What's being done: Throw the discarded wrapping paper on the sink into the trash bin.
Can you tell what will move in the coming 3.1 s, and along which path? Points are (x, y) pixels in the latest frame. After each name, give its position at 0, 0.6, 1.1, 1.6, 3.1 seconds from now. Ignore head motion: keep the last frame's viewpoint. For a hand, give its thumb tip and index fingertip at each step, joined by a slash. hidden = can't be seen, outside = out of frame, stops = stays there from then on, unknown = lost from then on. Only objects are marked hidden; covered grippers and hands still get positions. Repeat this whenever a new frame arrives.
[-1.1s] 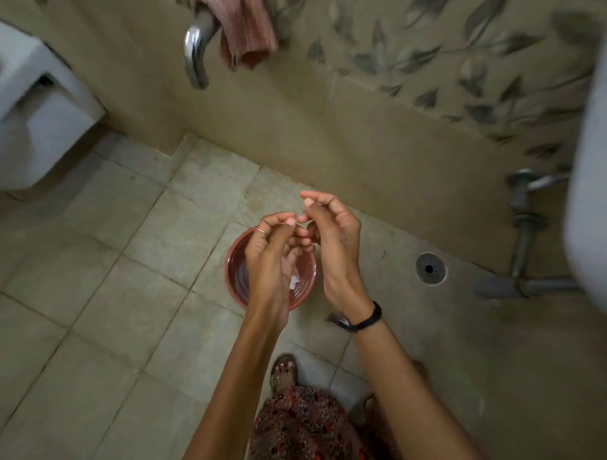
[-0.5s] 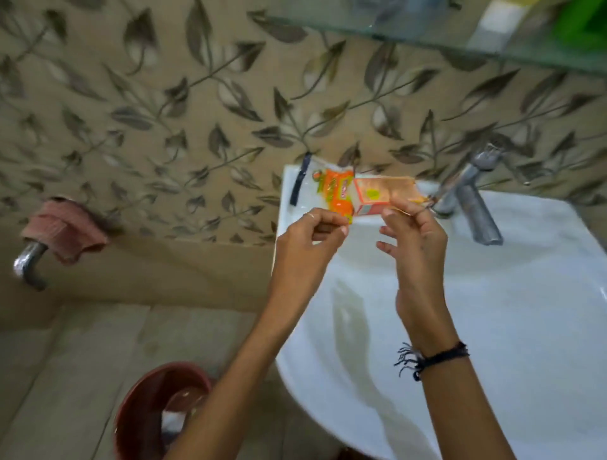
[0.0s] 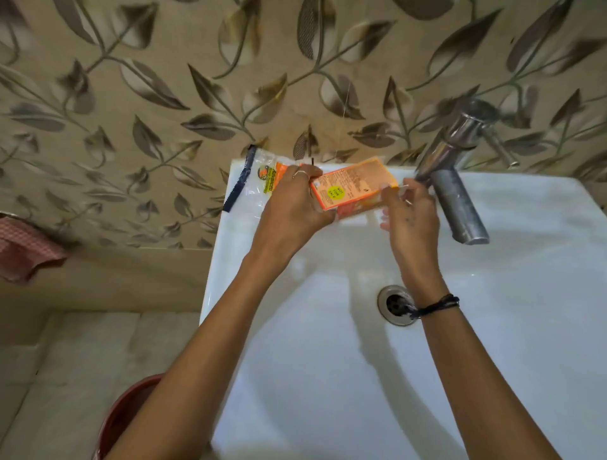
orange cardboard box: (354, 187) (38, 394) (148, 444) outside hidden
orange and clear plastic wrapper: (263, 180) (263, 180) hidden hidden (51, 415)
left hand: (335, 211)/(318, 169) (74, 449)/outside outside outside/(125, 452) (39, 415)/(31, 408)
right hand: (385, 185)/(397, 178) (44, 408)/(115, 320) (150, 447)/(156, 428) (109, 450)/(98, 447) (75, 426)/(82, 393)

